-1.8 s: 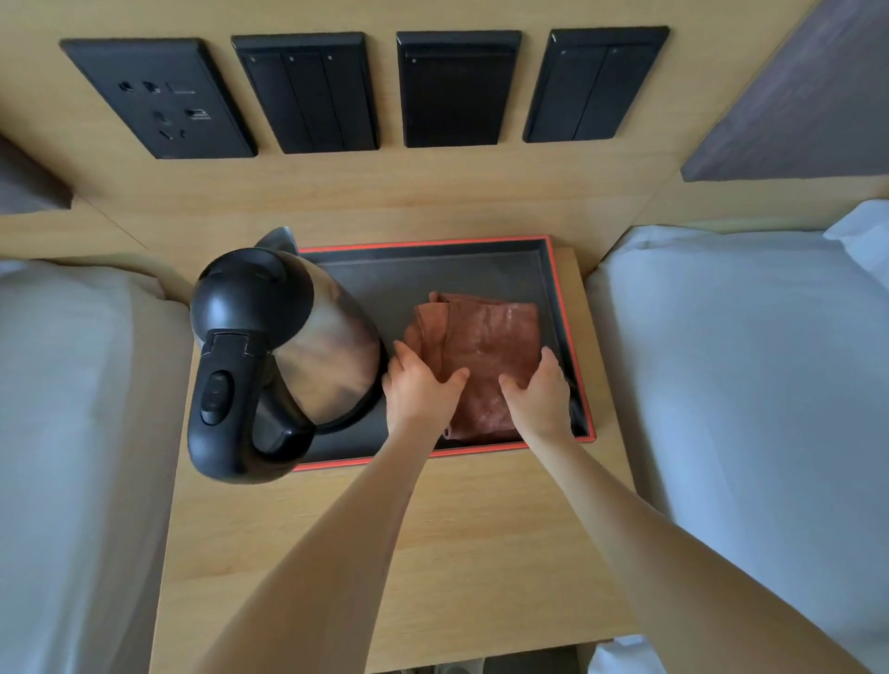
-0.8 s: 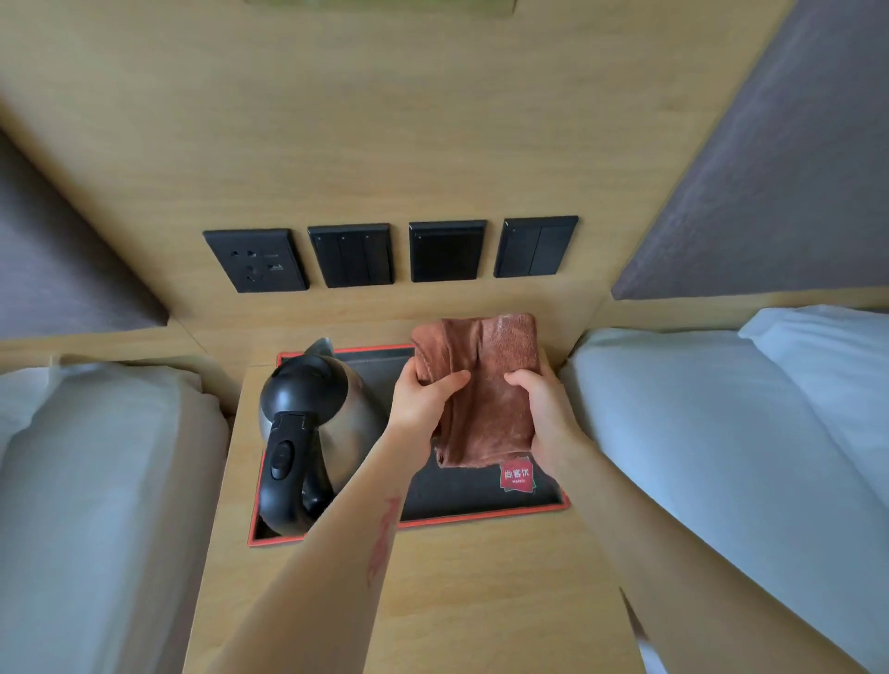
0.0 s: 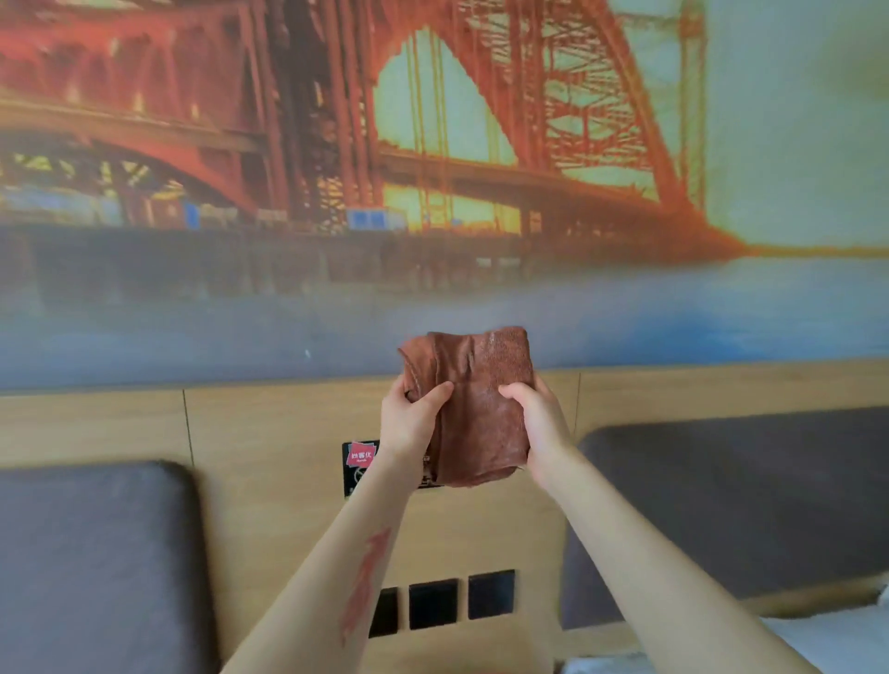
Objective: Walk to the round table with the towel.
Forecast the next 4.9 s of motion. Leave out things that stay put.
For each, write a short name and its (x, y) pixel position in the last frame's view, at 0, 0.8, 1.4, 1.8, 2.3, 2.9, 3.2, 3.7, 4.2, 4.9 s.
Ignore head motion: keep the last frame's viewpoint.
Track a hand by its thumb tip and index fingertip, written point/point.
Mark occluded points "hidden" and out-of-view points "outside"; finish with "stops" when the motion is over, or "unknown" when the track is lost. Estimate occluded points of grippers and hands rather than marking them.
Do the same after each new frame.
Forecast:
brown towel: (471, 404) (580, 355) (713, 404) outside hidden hidden hidden hidden hidden hidden
left hand: (452, 384)/(445, 375) (546, 318)/(540, 304) (655, 357)/(657, 327) outside unknown
right hand: (499, 390)/(492, 370) (615, 336)/(612, 308) (781, 385)/(784, 346) unknown

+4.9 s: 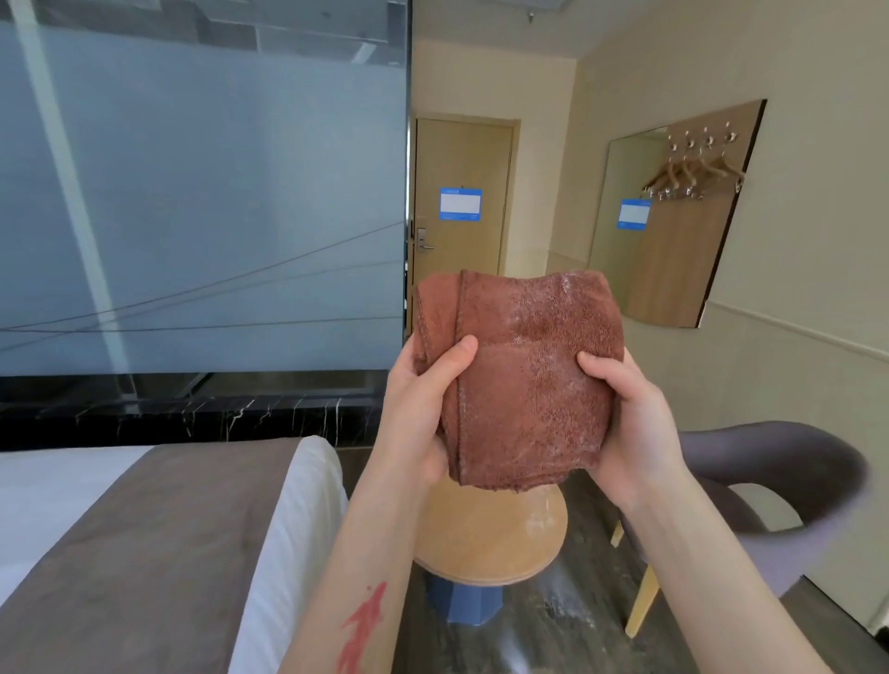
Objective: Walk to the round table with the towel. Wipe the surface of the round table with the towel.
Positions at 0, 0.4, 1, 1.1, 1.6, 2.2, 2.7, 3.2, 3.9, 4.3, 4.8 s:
brown towel: (521, 378) (519, 291) (527, 279) (527, 277) (524, 279) (510, 371) (498, 447) (498, 483) (511, 478) (518, 448) (498, 497)
left hand: (477, 338)/(468, 315) (495, 269)/(488, 256) (513, 262)/(507, 253) (512, 261)/(507, 253) (510, 262)/(507, 255) (496, 362)/(492, 356) (488, 440)/(485, 436) (486, 475)/(483, 477) (479, 504)/(468, 501) (478, 517)/(474, 510) (474, 517)/(465, 510)
right hand: (570, 355)/(565, 315) (549, 279)/(547, 255) (546, 266)/(544, 255) (545, 264)/(541, 253) (540, 268)/(537, 259) (524, 365)/(522, 353) (509, 442)/(506, 438) (509, 475)/(502, 475) (518, 471)/(514, 471) (513, 456)/(517, 443) (517, 523)/(494, 505)

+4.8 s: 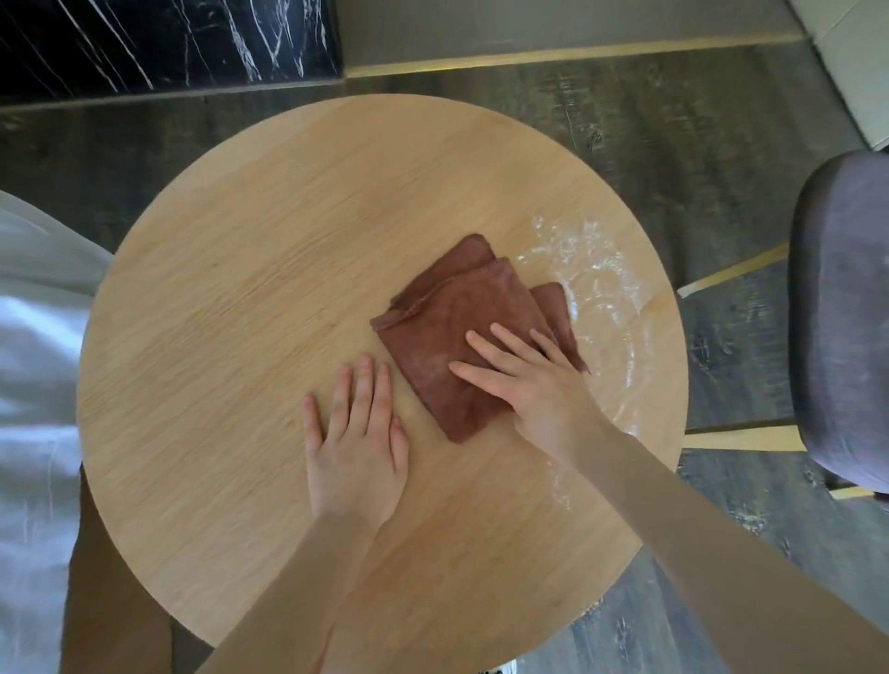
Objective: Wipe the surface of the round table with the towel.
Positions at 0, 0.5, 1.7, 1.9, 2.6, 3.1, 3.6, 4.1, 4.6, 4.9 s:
brown towel: (475, 333) (536, 323) (518, 223) (626, 227) (599, 314) (643, 444) (610, 340) (592, 480) (758, 386) (551, 356)
left hand: (390, 418)/(371, 374) (433, 392)/(411, 359) (470, 391)/(462, 356) (471, 380)/(458, 365) (466, 386)/(446, 335) (455, 383)/(453, 321) (457, 386)/(448, 322) (455, 388)/(453, 323) (456, 385)/(451, 321) (455, 386)/(446, 322)
right hand: (525, 417)/(458, 369) (576, 403)/(521, 351) (543, 275)/(518, 263) (650, 269)/(626, 229) (565, 385)/(561, 324) (678, 525)/(646, 490) (594, 433)/(593, 357) (636, 563)/(598, 521) (739, 473)/(738, 397) (603, 433)/(553, 386)

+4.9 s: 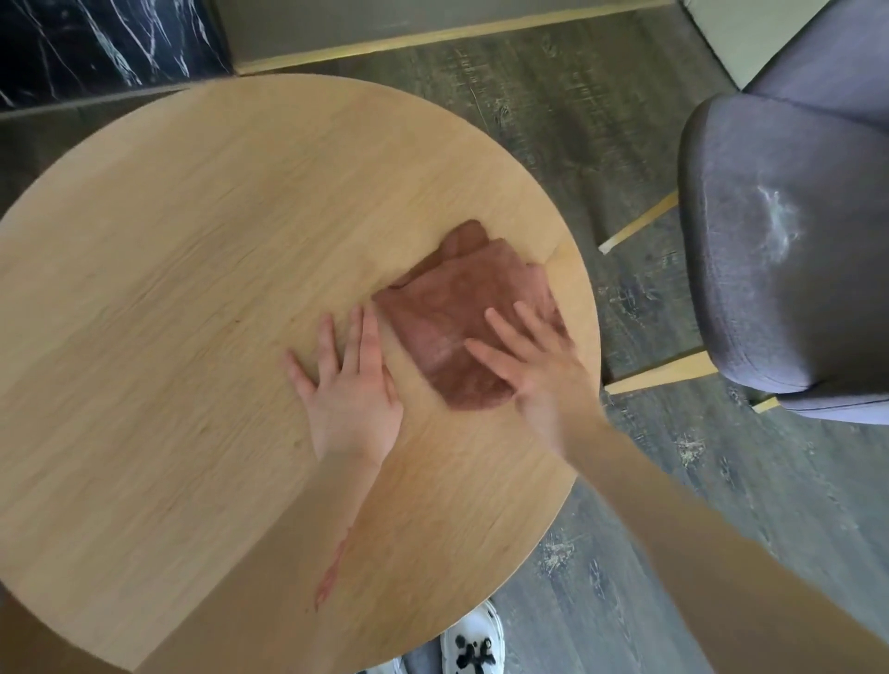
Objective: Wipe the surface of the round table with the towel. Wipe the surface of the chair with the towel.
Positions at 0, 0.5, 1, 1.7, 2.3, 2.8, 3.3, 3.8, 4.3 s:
brown towel: (468, 315) (627, 352) (503, 350) outside hidden hidden outside outside outside
left hand: (377, 361)/(357, 298) (379, 361)/(361, 299) (377, 354)/(367, 302) outside unknown
right hand: (527, 381)/(476, 345) (678, 356)/(656, 312) (567, 346)/(542, 318) outside unknown

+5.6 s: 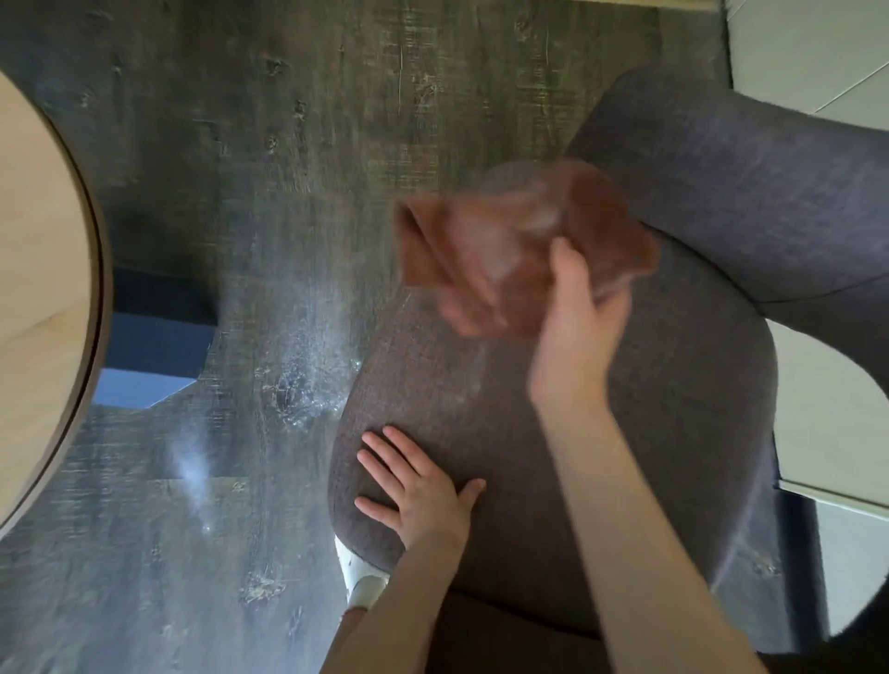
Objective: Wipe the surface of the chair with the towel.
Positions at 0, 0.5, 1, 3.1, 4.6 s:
brown towel: (517, 250) (473, 399) (392, 249) (348, 288) outside
right hand: (529, 239)/(555, 222) (396, 395)/(424, 377) (435, 249)/(454, 227) (407, 276)/(381, 257) outside

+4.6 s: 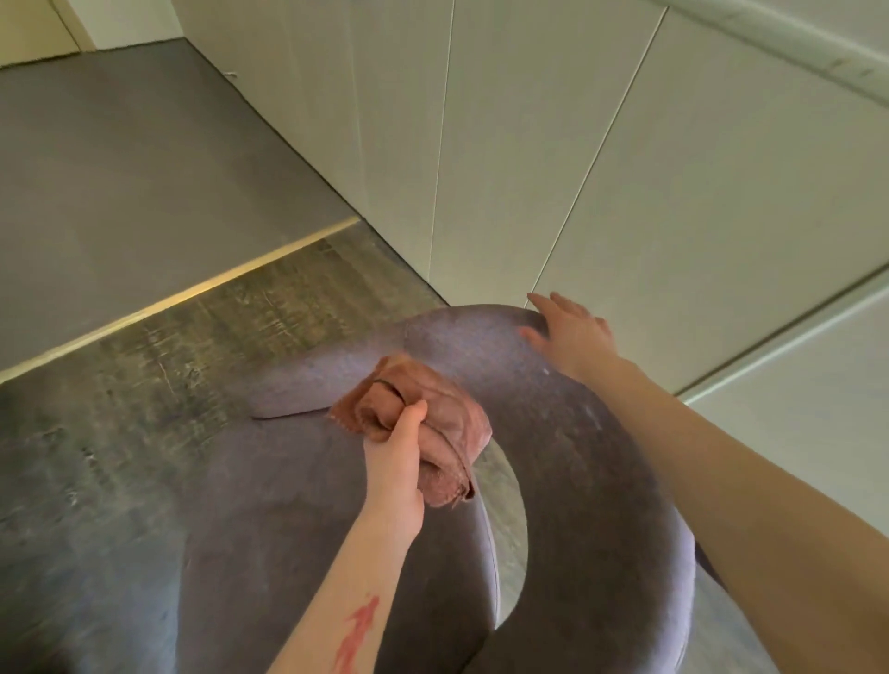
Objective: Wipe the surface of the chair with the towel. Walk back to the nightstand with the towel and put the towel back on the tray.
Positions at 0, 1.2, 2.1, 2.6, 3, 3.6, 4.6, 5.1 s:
brown towel: (417, 424) (481, 451) (515, 399) (485, 590) (517, 463) (491, 468) (478, 574) (102, 539)
left hand: (428, 402)/(422, 394) (498, 457)/(488, 439) (531, 423)/(505, 387) (478, 586)/(487, 541) (520, 503)/(511, 449) (488, 478)/(495, 447) (481, 561)/(497, 537) (51, 541)/(70, 433)
right hand: (521, 327)/(531, 294) (514, 307)/(508, 320) (513, 308)/(509, 321) (513, 308)/(508, 321) (513, 308)/(510, 321) (513, 305)/(510, 319) (520, 320)/(511, 316) (149, 483)/(173, 433)

